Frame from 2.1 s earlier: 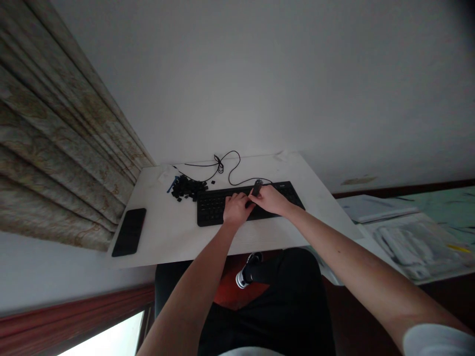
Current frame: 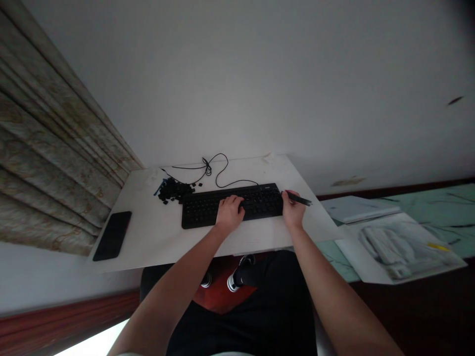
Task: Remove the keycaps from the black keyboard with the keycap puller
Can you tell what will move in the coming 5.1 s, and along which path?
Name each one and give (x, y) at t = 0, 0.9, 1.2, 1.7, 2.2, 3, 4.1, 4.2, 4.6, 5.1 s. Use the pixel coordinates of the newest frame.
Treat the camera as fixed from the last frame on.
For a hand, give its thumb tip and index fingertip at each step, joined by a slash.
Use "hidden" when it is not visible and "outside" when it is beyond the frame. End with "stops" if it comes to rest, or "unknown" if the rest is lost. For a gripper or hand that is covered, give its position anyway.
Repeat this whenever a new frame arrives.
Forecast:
black keycap puller: (296, 198) (263, 189) (251, 187) (246, 185) (248, 188) (297, 192) (297, 195) stops
left hand: (241, 209)/(244, 202) (237, 209)/(240, 199) (239, 210)/(241, 199) (239, 208)/(240, 200) (241, 206)/(240, 204) (238, 204)/(239, 199) (185, 191)/(182, 196) (186, 191)/(181, 196) (210, 191)/(211, 190) (248, 209)/(248, 204)
right hand: (284, 193)/(285, 193) (250, 194)/(252, 196) (241, 194)/(245, 200) (237, 194)/(241, 198) (239, 199)/(241, 202) (286, 187)/(284, 190) (285, 192)/(283, 196) stops

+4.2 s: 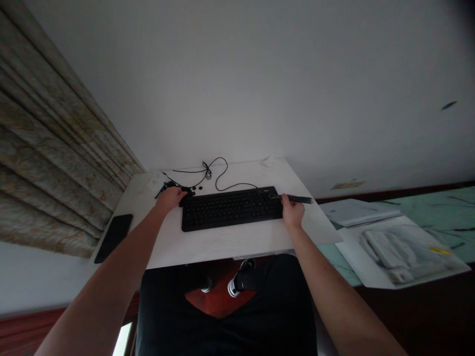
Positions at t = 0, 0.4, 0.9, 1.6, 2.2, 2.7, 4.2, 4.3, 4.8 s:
black keycap puller: (295, 199) (295, 199) (297, 199) (285, 191) (259, 188) (253, 188) (261, 188) (264, 189) (256, 189)
left hand: (186, 194)/(181, 200) (209, 195)/(210, 193) (247, 211)/(247, 207) (242, 212)/(242, 207) (243, 212)/(242, 210) (243, 212)/(242, 210) (247, 212)/(243, 207) stops
right hand: (283, 195)/(282, 199) (284, 195)/(282, 199) (284, 195)/(283, 198) (271, 189)/(271, 193) (249, 195)/(252, 198) (246, 196)/(249, 198) (250, 195)/(252, 197) (253, 194)/(254, 198) (247, 197)/(250, 199)

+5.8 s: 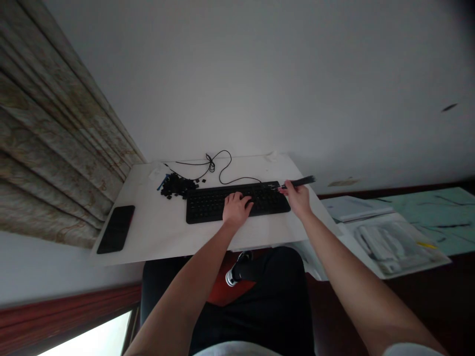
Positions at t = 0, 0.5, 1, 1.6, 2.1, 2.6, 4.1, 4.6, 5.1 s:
black keycap puller: (298, 183) (303, 194) stops
left hand: (252, 204)/(250, 199) (241, 194)/(243, 193) (191, 181)/(190, 180) (250, 205)/(253, 203) (247, 204)/(253, 202) (245, 202)/(253, 199) (252, 201)/(254, 203) stops
right hand: (283, 180)/(283, 185) (292, 190)/(288, 196) stops

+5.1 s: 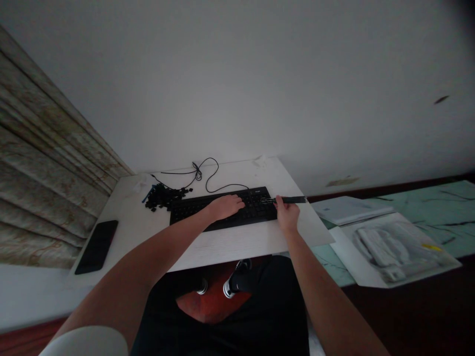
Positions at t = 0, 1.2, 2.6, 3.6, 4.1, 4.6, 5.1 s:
black keycap puller: (289, 200) (288, 200) (281, 194) (257, 188) (260, 189) stops
left hand: (238, 209)/(241, 210) (231, 190)/(228, 188) (239, 215)/(242, 213) (242, 214)/(241, 214) (250, 210)/(248, 206) (245, 206)/(246, 205) (249, 210)/(248, 206)
right hand: (276, 197)/(275, 202) (277, 197)/(274, 200) (268, 193)/(268, 197) (247, 195)/(251, 199) stops

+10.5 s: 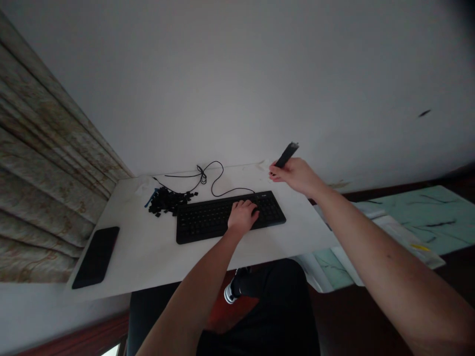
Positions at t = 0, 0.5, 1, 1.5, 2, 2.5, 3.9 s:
black keycap puller: (284, 158) (301, 206) (302, 204) (299, 205) (302, 205) (303, 204) (272, 195)
left hand: (257, 212)/(257, 210) (255, 210)/(254, 207) (224, 196)/(224, 198) (177, 191)/(173, 197) (262, 216)/(266, 212) (261, 214)/(261, 210) (266, 213)/(262, 209)
right hand: (268, 170)/(269, 172) (290, 201)/(287, 207) (290, 202)/(285, 208) (288, 202)/(285, 208) (290, 201)/(287, 206) (291, 200)/(290, 203) (263, 201)/(263, 204)

